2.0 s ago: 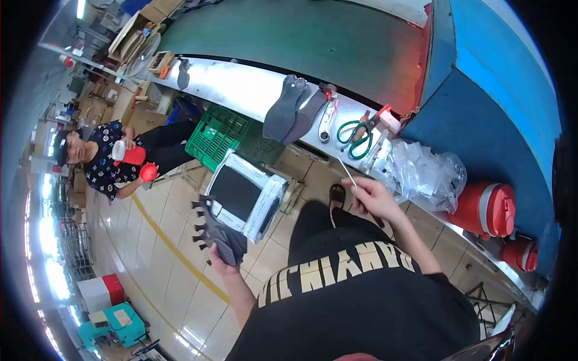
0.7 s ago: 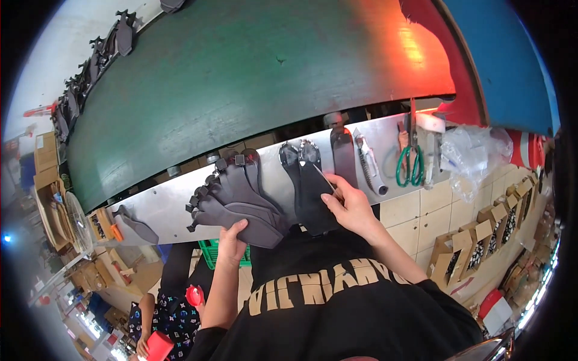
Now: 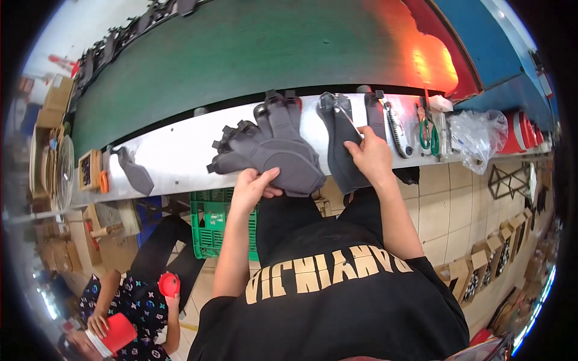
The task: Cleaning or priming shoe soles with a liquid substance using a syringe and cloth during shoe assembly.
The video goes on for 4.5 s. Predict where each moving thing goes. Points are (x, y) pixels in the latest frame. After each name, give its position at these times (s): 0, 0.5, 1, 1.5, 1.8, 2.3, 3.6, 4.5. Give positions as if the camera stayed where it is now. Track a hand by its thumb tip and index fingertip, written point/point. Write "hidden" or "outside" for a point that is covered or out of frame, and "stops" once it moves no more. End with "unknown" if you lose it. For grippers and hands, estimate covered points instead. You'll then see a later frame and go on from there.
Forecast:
bunch of grey heeled soles: (274, 152) (270, 152) (270, 152) (271, 154) (273, 151) (273, 153) (246, 160) (246, 160)
wooden-handled awl: (356, 129) (369, 165) (382, 143) (368, 129) (369, 132) (349, 135) hidden hidden
stack of black soles: (341, 143) (341, 143) (341, 143) (341, 143) (341, 143) (329, 147) (289, 156) (293, 138)
single grey heeled sole: (376, 116) (376, 116) (376, 116) (376, 116) (376, 116) (376, 116) (376, 116) (365, 136)
left hand: (277, 168)/(273, 179) (245, 185)/(250, 186) (239, 190)/(243, 189) (227, 167)/(212, 161) (215, 165)/(206, 160) (231, 167)/(201, 160) (287, 166)/(284, 139) (323, 162)/(333, 145)
right hand: (349, 144)/(360, 134) (364, 168)/(366, 146) (380, 146)/(376, 137) (368, 132)/(369, 113) (366, 134)/(365, 122) (346, 142)/(346, 130) (302, 145)/(302, 131) (363, 158)/(376, 138)

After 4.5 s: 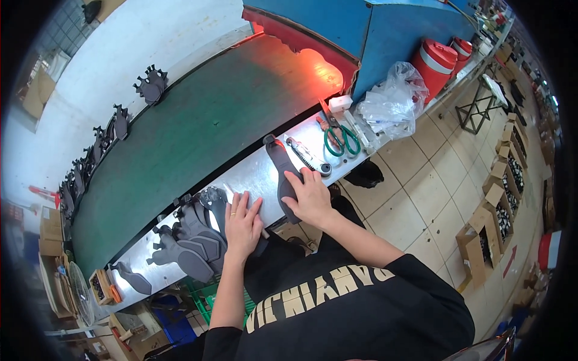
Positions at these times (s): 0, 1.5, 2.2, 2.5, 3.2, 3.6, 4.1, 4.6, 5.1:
single grey heeled sole: (285, 176) (255, 232) (258, 258) (255, 261) (258, 263) (259, 260) (264, 262) (270, 264) (260, 268)
clear plastic syringe: hidden hidden hidden hidden (361, 127) (301, 200) (301, 224) (308, 240) (305, 244)
white folded cloth pad: (340, 104) (340, 104) (340, 104) (340, 104) (339, 103) (261, 192) (261, 212) (268, 227) (263, 224)
left hand: (258, 216)/(260, 199) (239, 197)/(234, 177) (239, 231)/(232, 212) (237, 235)/(235, 213) (240, 234)/(249, 217) (248, 232)/(254, 218) (261, 242)/(269, 224) (267, 241)/(271, 225) (251, 236)/(266, 231)
right hand: (290, 196)/(291, 173) (274, 247)/(264, 227) (338, 155)/(333, 150) (323, 146)/(321, 141) (362, 134)/(365, 122) (317, 205)/(309, 195) (318, 230)/(299, 221) (333, 259)/(317, 249) (327, 270)/(308, 252)

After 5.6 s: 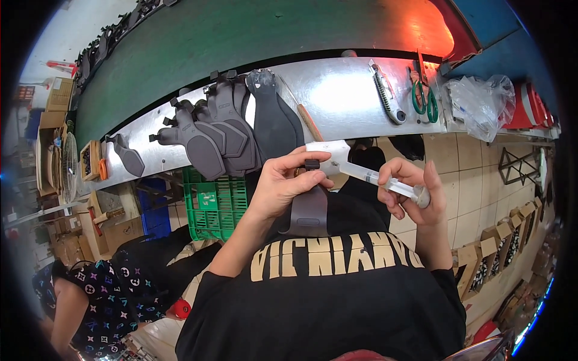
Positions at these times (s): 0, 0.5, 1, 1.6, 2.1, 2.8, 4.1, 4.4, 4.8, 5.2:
single grey heeled sole: (309, 206) (315, 214) (318, 216) (317, 211) stops
clear plastic syringe: (381, 181) (385, 206) (390, 210) (401, 188) (395, 189) (391, 188) (394, 188) (392, 188) (388, 189) (387, 193)
white folded cloth pad: (329, 155) (338, 173) (341, 176) (348, 162) (349, 164) (348, 165) (348, 156) (344, 156) (343, 154) (339, 154)
left hand: (324, 176)/(330, 159) (330, 188)/(335, 171) (330, 192)/(334, 173) (335, 188)/(344, 166) (337, 192)/(344, 170) (338, 188)/(346, 171) (331, 188)/(349, 162) (329, 187)/(347, 158) (326, 187)/(345, 156) (322, 184)/(341, 157)
right hand: (438, 155)/(383, 182) (445, 216)/(387, 216) (462, 229)/(399, 225) (478, 159)/(422, 194) (471, 154)/(413, 193) (465, 156)/(408, 195) (459, 154)/(412, 189) (451, 156)/(410, 191) (440, 162)/(407, 192) (447, 170)/(404, 197)

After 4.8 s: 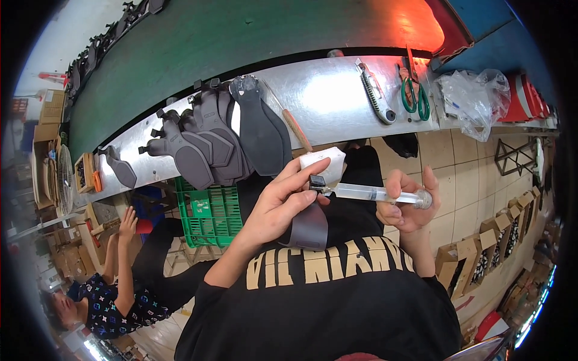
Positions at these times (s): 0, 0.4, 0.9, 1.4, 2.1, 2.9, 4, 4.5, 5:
clear plastic syringe: (377, 194) (376, 198) (374, 206) (377, 199) (377, 199) (377, 200) (379, 198) (375, 206) (379, 201)
left hand: (312, 195)/(330, 162) (308, 192)/(326, 164) (305, 192)/(326, 172) (306, 191)/(327, 166) (310, 191)/(328, 165) (310, 192)/(328, 164) (305, 199)/(325, 179) (304, 200)/(323, 186) (301, 200)/(321, 185)
right hand: (432, 163)/(397, 196) (439, 171)/(394, 202) (446, 194)/(389, 217) (453, 183)/(393, 209) (449, 179)/(393, 208) (450, 182)/(391, 209) (450, 162)/(396, 203) (453, 185)/(389, 216) (457, 173)/(398, 209)

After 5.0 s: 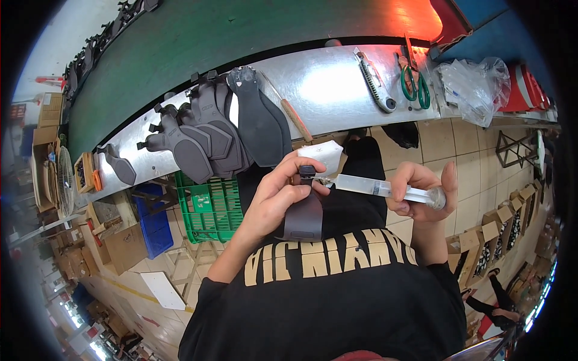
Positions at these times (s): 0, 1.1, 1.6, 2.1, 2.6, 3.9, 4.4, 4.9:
clear plastic syringe: (382, 189) hidden (379, 187) (378, 189) (375, 188) (377, 181) (413, 122) (341, 73)
white folded cloth pad: (322, 156) (330, 161) (329, 163) (328, 164) (330, 165) (329, 161) (325, 160) (310, 150)
left hand: (302, 190)/(322, 174) (306, 188)/(326, 173) (300, 189)/(321, 170) (297, 190)/(320, 171) (300, 189)/(321, 172) (310, 186)/(331, 172) (303, 188)/(326, 170) (290, 187)/(315, 162)

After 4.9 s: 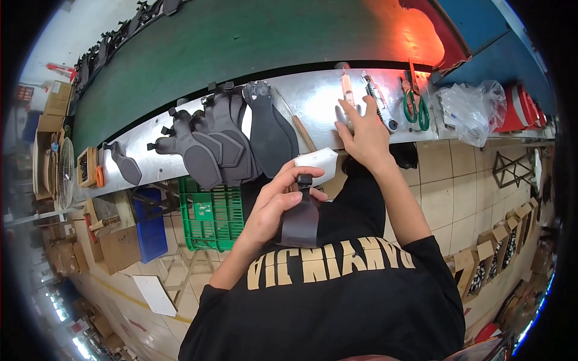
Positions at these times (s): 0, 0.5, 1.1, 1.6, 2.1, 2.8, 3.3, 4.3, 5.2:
single grey heeled sole: (301, 218) (302, 216) (310, 216) (315, 218) (311, 216) (319, 214) (327, 216) (327, 213) (308, 210)
white folded cloth pad: (318, 164) (317, 158) (321, 153) (320, 159) (320, 163) (320, 163) (335, 174) (329, 175) (328, 174)
left hand: (298, 198)/(321, 176) (301, 194)/(322, 169) (308, 193)/(321, 165) (311, 191)/(322, 170) (307, 204)/(325, 172) (316, 190)/(330, 176) (335, 233)/(343, 187) (349, 235)/(339, 184) (308, 220)/(328, 183)
right hand: (343, 124)/(347, 103) (338, 181)/(333, 157) (321, 189)/(322, 172) (323, 190)/(322, 176) (323, 194)/(323, 173) (326, 189)/(328, 175) (322, 201)/(331, 173) (379, 213)/(345, 166) (346, 181)/(336, 171)

